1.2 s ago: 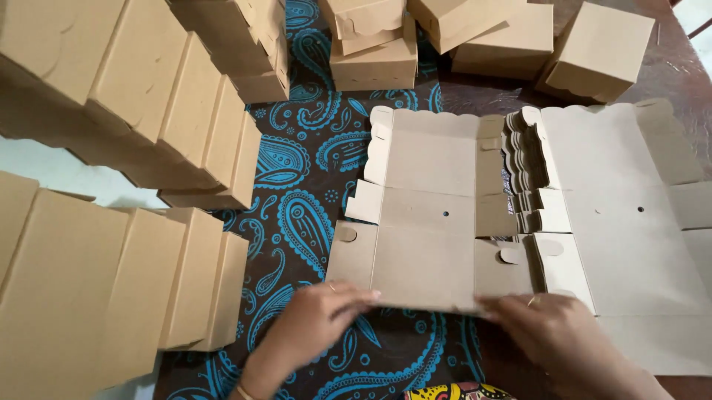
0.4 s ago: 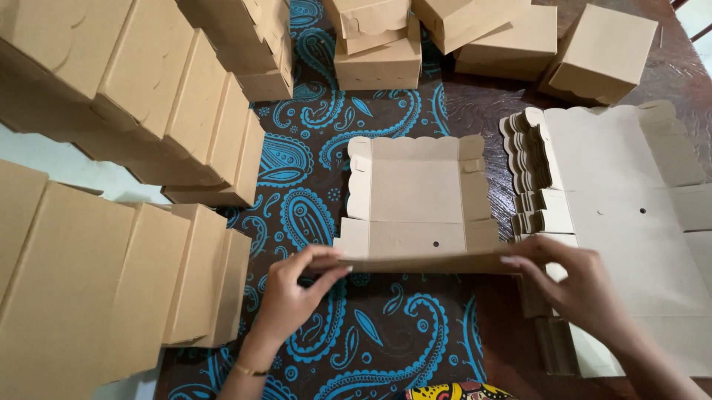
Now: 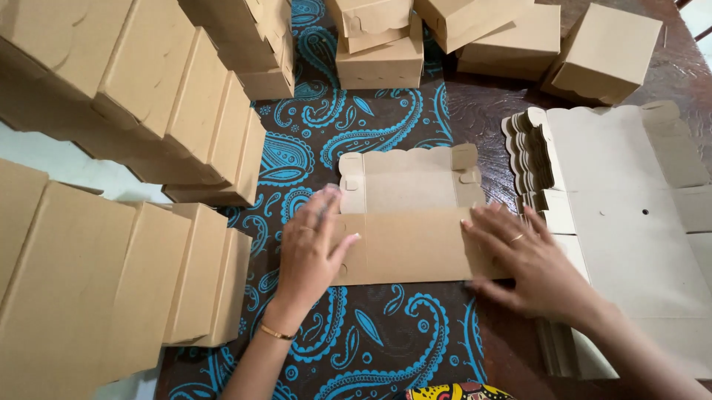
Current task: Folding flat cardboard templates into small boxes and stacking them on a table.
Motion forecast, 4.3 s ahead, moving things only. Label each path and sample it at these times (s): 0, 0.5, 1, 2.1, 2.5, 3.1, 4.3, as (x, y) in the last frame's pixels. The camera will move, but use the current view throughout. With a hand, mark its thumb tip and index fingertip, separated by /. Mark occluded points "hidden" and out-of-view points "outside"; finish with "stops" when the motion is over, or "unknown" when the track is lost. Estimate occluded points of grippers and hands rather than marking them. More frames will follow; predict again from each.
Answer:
flat brown cardboard box template: (409, 231) (421, 235) (418, 188) (409, 199) (410, 207) (426, 238) (420, 206)
left hand: (364, 243)/(343, 198) (336, 251)/(335, 242) (330, 175)/(331, 179) (374, 248)/(415, 217) (419, 288)/(412, 227) (362, 240)/(384, 215) (404, 301)/(376, 252)
right hand: (474, 279)/(469, 221) (519, 246)/(510, 235) (487, 152)/(503, 170) (477, 245)/(433, 216) (440, 292)/(434, 226) (495, 223)/(511, 228) (461, 313)/(467, 273)

